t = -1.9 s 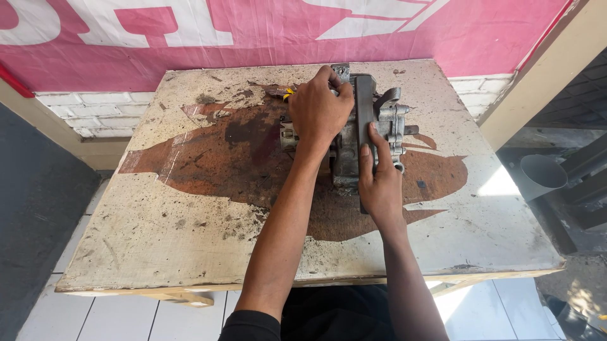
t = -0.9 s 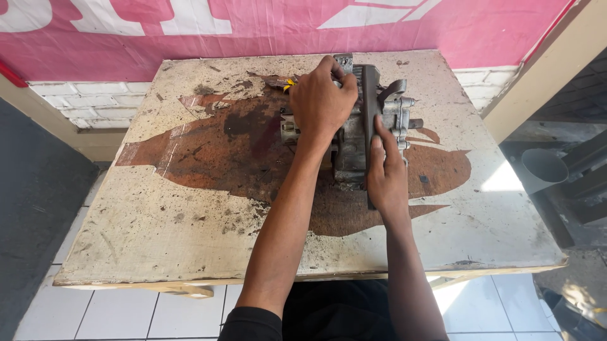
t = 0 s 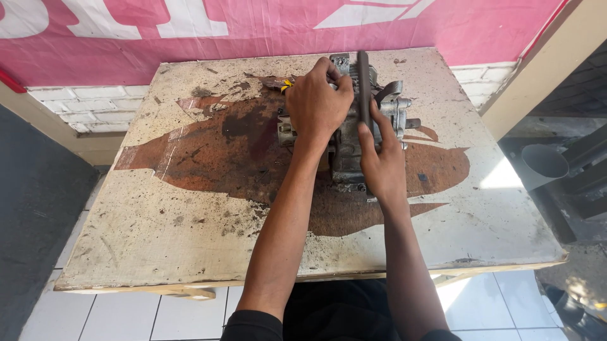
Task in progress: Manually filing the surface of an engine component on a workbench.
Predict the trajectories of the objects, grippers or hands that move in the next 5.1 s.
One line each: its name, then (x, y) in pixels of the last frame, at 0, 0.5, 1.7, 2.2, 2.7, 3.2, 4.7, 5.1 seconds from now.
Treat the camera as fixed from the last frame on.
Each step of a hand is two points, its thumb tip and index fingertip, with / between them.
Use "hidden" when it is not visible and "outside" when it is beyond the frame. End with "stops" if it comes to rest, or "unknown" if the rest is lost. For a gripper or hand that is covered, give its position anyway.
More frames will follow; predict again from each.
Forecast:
flat dark metal file: (365, 119) (402, 161) (374, 150) (370, 110) (368, 126) (367, 140) (364, 132) (368, 120)
right hand: (365, 131)/(373, 108) (396, 184)/(413, 149) (374, 169)/(382, 142) (368, 133)/(377, 104) (364, 143)/(370, 114) (365, 162)/(377, 131) (361, 154)/(374, 129) (363, 147)/(377, 121)

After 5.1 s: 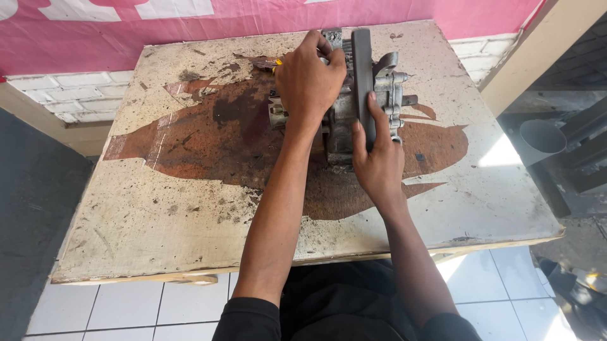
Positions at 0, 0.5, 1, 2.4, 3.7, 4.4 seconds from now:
flat dark metal file: (365, 99) (361, 90) (366, 112) (367, 100) (365, 102) (371, 114)
right hand: (361, 127)/(375, 99) (359, 114)/(371, 86) (365, 133)/(377, 107) (363, 121)/(378, 92) (360, 124)/(375, 95) (366, 135)/(382, 106)

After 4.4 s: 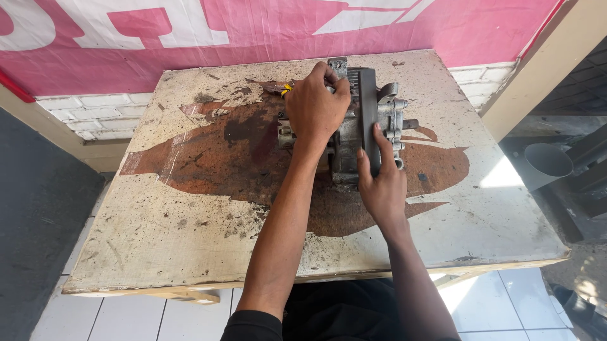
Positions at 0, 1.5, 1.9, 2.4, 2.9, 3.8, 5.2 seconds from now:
flat dark metal file: (370, 136) (363, 136) (365, 147) (370, 134) (368, 121) (378, 171) (367, 156)
left hand: (337, 81)/(334, 86) (337, 85)/(331, 86) (338, 84)/(332, 84) (338, 83)/(332, 84) (339, 84)/(333, 84) (340, 108)/(343, 109) (338, 110)/(346, 119)
right hand: (365, 156)/(380, 130) (352, 152)/(366, 125) (354, 158)/(366, 134) (358, 151)/(371, 127) (356, 137)/(368, 111) (370, 187)/(381, 159) (360, 175)/(379, 142)

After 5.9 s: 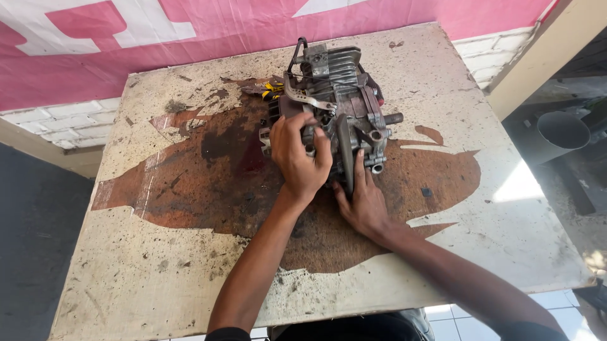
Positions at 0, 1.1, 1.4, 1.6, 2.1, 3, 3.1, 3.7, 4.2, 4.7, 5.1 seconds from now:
flat dark metal file: (347, 169) (351, 139) (338, 104) (350, 115) (350, 124) (325, 115) (324, 118) (328, 112) (323, 106) (311, 110) (300, 99)
small grey finned engine block: (332, 118) (333, 92) (325, 86) (329, 89) (334, 90) (329, 90) (328, 87) (326, 83) (322, 85) (317, 88) (309, 85)
left hand: (317, 128)/(315, 118) (321, 102)/(322, 121) (312, 94)/(317, 93) (318, 94)/(328, 98) (325, 95)/(330, 106) (301, 97)/(303, 94) (303, 95)/(299, 86) (329, 136)/(322, 86) (329, 134)/(333, 94) (316, 137)/(319, 95) (311, 123)/(307, 78)
right hand: (338, 187)/(362, 152) (346, 172)/(354, 143) (336, 131)/(340, 101) (342, 138)/(349, 115) (338, 146)/(350, 128) (314, 131)/(333, 95) (322, 127)/(332, 98) (339, 133)/(334, 108) (354, 129)/(355, 73) (339, 128)/(350, 76) (330, 119)/(340, 77)

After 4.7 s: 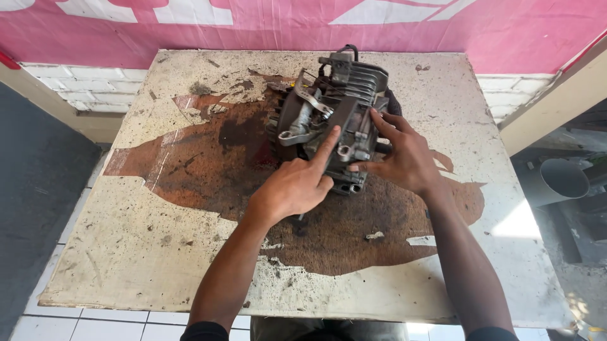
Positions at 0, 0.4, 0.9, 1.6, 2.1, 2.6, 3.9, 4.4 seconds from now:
flat dark metal file: (324, 152) (313, 136) (326, 137) (332, 146) (325, 144) (333, 143) (339, 138) (343, 137)
left hand: (325, 185)/(336, 133) (322, 166)/(324, 112) (326, 170)/(336, 119) (331, 171)/(336, 127) (314, 171)/(329, 131) (315, 180)/(335, 132) (329, 171)/(344, 125) (328, 170)/(345, 123)
right hand: (353, 169)/(374, 109) (344, 158)/(363, 110) (353, 161)/(372, 99) (357, 168)/(374, 105) (357, 168)/(375, 104) (355, 169)/(389, 95) (355, 171)/(384, 101) (345, 168)/(385, 103)

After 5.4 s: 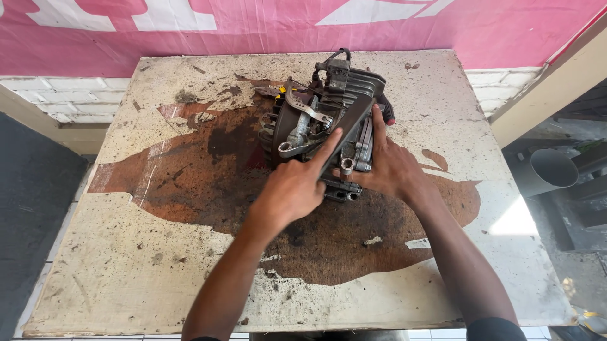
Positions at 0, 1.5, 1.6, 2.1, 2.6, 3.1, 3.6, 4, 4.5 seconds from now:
flat dark metal file: (331, 147) (326, 159) (330, 145) (331, 148) (329, 156) (329, 153) (334, 147) (332, 148) (331, 151)
left hand: (314, 184)/(334, 131) (328, 195)/(325, 143) (332, 183)/(327, 132) (321, 187)/(330, 140) (321, 202)/(328, 148) (319, 197)/(329, 144) (324, 188)/(333, 142) stops

